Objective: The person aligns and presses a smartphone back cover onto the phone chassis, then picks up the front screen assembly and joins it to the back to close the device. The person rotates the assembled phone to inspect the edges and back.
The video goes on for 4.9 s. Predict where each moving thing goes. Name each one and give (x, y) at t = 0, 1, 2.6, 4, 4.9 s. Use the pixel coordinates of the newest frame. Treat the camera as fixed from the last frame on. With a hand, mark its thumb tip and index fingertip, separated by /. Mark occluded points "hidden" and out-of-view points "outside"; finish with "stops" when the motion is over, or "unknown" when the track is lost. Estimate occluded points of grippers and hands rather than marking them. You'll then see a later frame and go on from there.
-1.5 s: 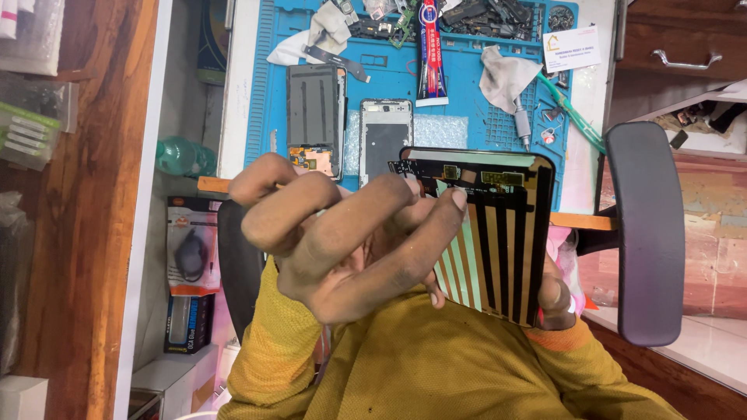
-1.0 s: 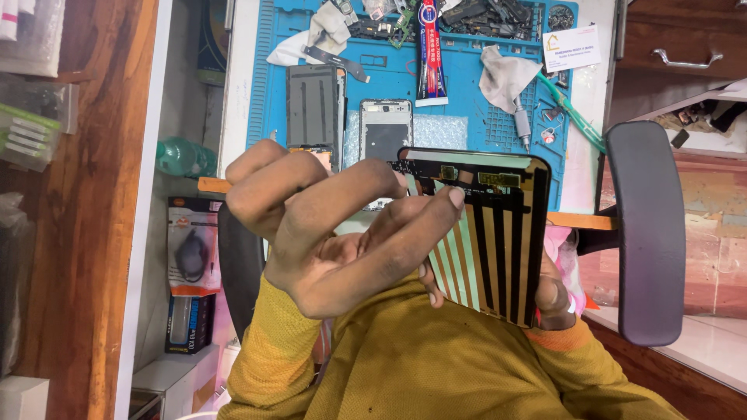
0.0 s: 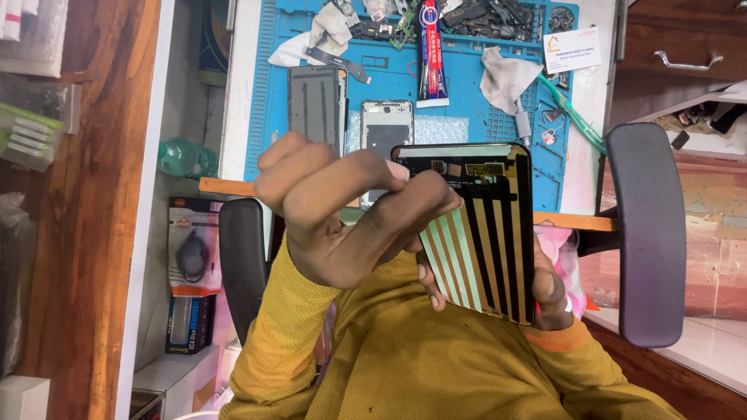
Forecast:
phone display panel with black and copper stripes: (474, 232) (475, 228) (505, 139) (473, 209) (470, 226)
thin white adhesive backing strip: (465, 257) (466, 252) hidden (486, 366) (486, 366)
thin white adhesive backing strip: (453, 255) (455, 251) (484, 149) (453, 236) (449, 245)
thin white adhesive backing strip: (432, 253) (433, 253) (465, 148) (431, 233) (429, 242)
left hand: (464, 206)/(440, 188) (452, 197)/(458, 194) unknown
right hand: (555, 283)/(441, 213) (558, 264)/(441, 205) (568, 152)/(482, 120) (554, 247)/(439, 192) (544, 268)/(442, 206)

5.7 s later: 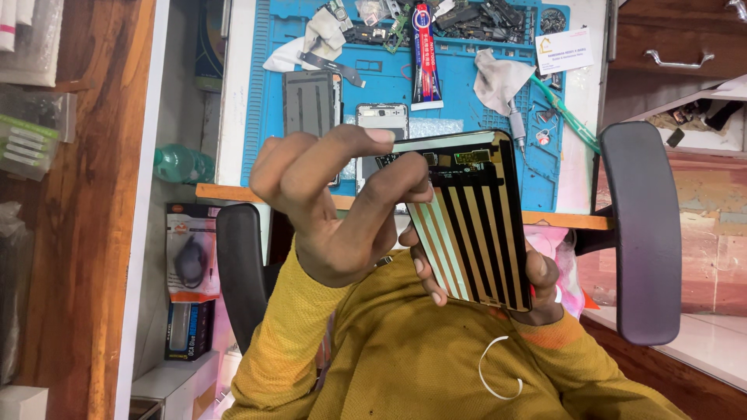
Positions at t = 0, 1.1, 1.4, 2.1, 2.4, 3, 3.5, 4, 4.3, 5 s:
phone display panel with black and copper stripes: (468, 224) (501, 160) (494, 154) (493, 203) (493, 215) (490, 231) (494, 235) (486, 237) stops
thin white adhesive backing strip: (447, 244) (480, 263) hidden hidden hidden hidden hidden hidden hidden hidden
thin white adhesive backing strip: (426, 240) (457, 166) (453, 162) (444, 223) (440, 230) (436, 238) stops
left hand: (428, 166)/(423, 167) (486, 273)/(492, 290) (579, 393)/(620, 402) (450, 201)/(427, 180) (447, 194)/(431, 174) (438, 192)/(427, 178) (443, 199)/(429, 182) (437, 185)/(426, 177) (419, 180)/(433, 176) (442, 179)/(416, 173)
right hand: (543, 259)/(429, 199) (570, 170)/(473, 136) (561, 161)/(470, 129) (574, 223)/(452, 200) (574, 242)/(452, 194) (564, 267)/(444, 195) (562, 270)/(445, 199) (551, 281)/(440, 200) (559, 278)/(433, 198) (552, 279)/(435, 215)

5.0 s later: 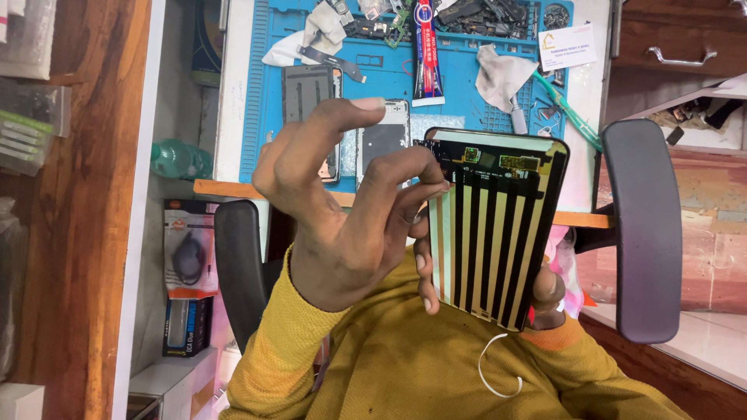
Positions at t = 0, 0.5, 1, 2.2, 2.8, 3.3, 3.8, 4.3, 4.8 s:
phone display panel with black and copper stripes: (488, 231) (483, 225) (518, 160) (504, 213) (493, 221) (480, 237) (487, 235) (470, 241) (469, 232)
thin white adhesive backing strip: (434, 233) (432, 234) (471, 151) (445, 224) (439, 232) (430, 245) (433, 244) (423, 243) (424, 241)
left hand: (444, 175)/(418, 169) (439, 167)/(430, 160) (492, 283)/(480, 281) (434, 184)/(425, 167) (417, 176)/(432, 161) (388, 179)/(430, 171) (429, 187)/(426, 170) (412, 177)/(418, 169) (390, 168)/(406, 167)
right hand: (554, 277)/(435, 212) (558, 267)/(435, 203) (590, 176)/(491, 145) (578, 246)/(455, 185) (572, 249)/(442, 188) (554, 268)/(438, 199) (566, 264)/(435, 197) (545, 279)/(426, 200) (543, 259)/(425, 200)

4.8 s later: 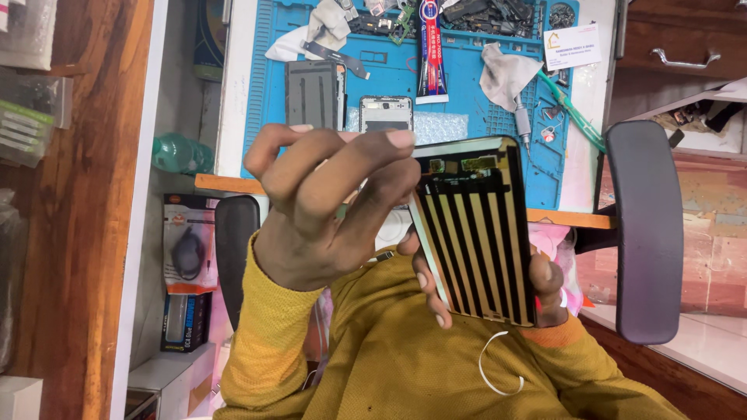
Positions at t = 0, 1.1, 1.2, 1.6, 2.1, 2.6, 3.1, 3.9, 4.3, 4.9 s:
phone display panel with black and copper stripes: (473, 233) (470, 231) (476, 228) (474, 232) (466, 221) (476, 216) (463, 232) (474, 234) (486, 232) (466, 227)
thin white adhesive backing strip: (427, 241) (426, 238) (429, 237) (427, 239) (424, 240) (430, 232) (421, 241) (426, 247) (436, 231) (426, 224)
left hand: (395, 168)/(412, 167) (401, 165)/(412, 149) (408, 166)/(412, 154) (416, 184)/(417, 168) (398, 152)/(412, 136) (404, 155)/(394, 163) (407, 171)/(408, 170) (386, 163)/(390, 190) (412, 179)/(371, 138) (414, 166)/(408, 158)
right hand: (547, 261)/(428, 201) (541, 263)/(433, 199) (546, 261)/(433, 200) (550, 262)/(433, 195) (538, 242)/(428, 185) (553, 231)/(432, 196) (539, 256)/(431, 199) (552, 263)/(432, 202) (553, 281)/(444, 190) (525, 275)/(433, 223)

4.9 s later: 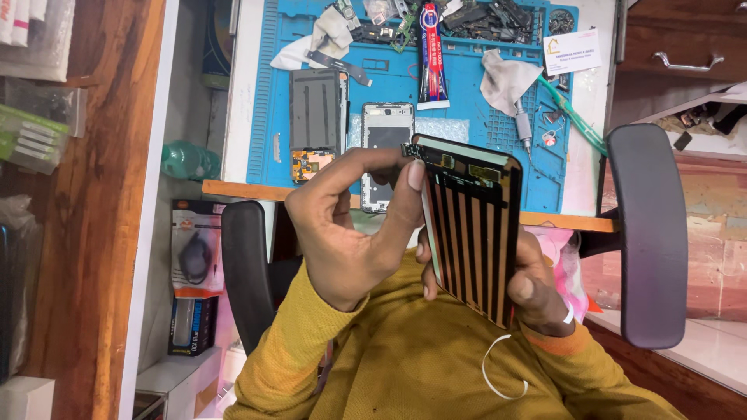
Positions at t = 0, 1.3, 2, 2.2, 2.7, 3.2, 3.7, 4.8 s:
phone display panel with black and copper stripes: (469, 231) (442, 200) (498, 180) (522, 166) (529, 149) (497, 198) (474, 223) (461, 226)
thin white adhesive backing strip: (430, 229) (420, 199) (436, 174) (457, 217) (555, 386) hidden hidden hidden
left hand: (416, 172)/(411, 164) (404, 145)/(406, 145) (418, 184)/(414, 178) (445, 236)/(442, 228) (546, 400)/(568, 401) (506, 312)/(528, 289) (466, 165)/(464, 134) (453, 156)/(440, 134)
right hand: (527, 278)/(437, 228) (479, 236)/(424, 196) (562, 206)/(459, 176) (588, 191)/(495, 150) (594, 167)/(502, 139) (576, 214)/(467, 195) (542, 250)/(450, 227) (527, 251)/(432, 241)

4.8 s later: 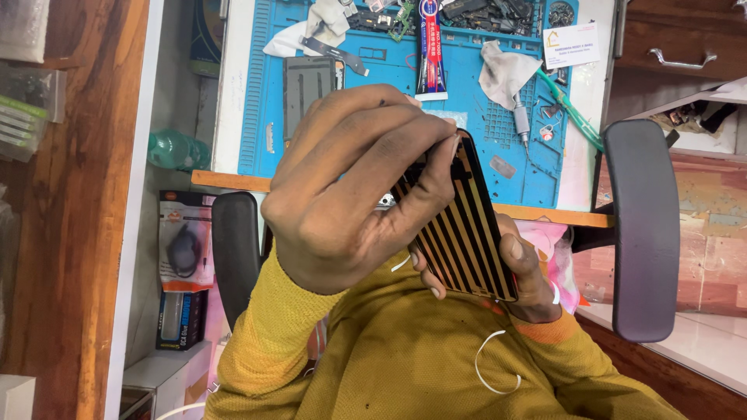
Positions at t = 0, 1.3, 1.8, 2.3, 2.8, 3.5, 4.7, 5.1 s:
left hand: (453, 141)/(440, 118) (436, 145)/(427, 126) (436, 144)/(425, 124) (439, 147)/(431, 123) (438, 143)/(427, 122) (433, 137)/(429, 121) (437, 136)/(425, 117) (440, 140)/(432, 119)
right hand: (524, 241)/(426, 232) (518, 239)/(423, 225) (519, 235)/(423, 231) (520, 235)/(424, 225) (518, 231)/(422, 223) (520, 227)/(411, 201) (511, 226)/(423, 228) (512, 225)/(425, 226)

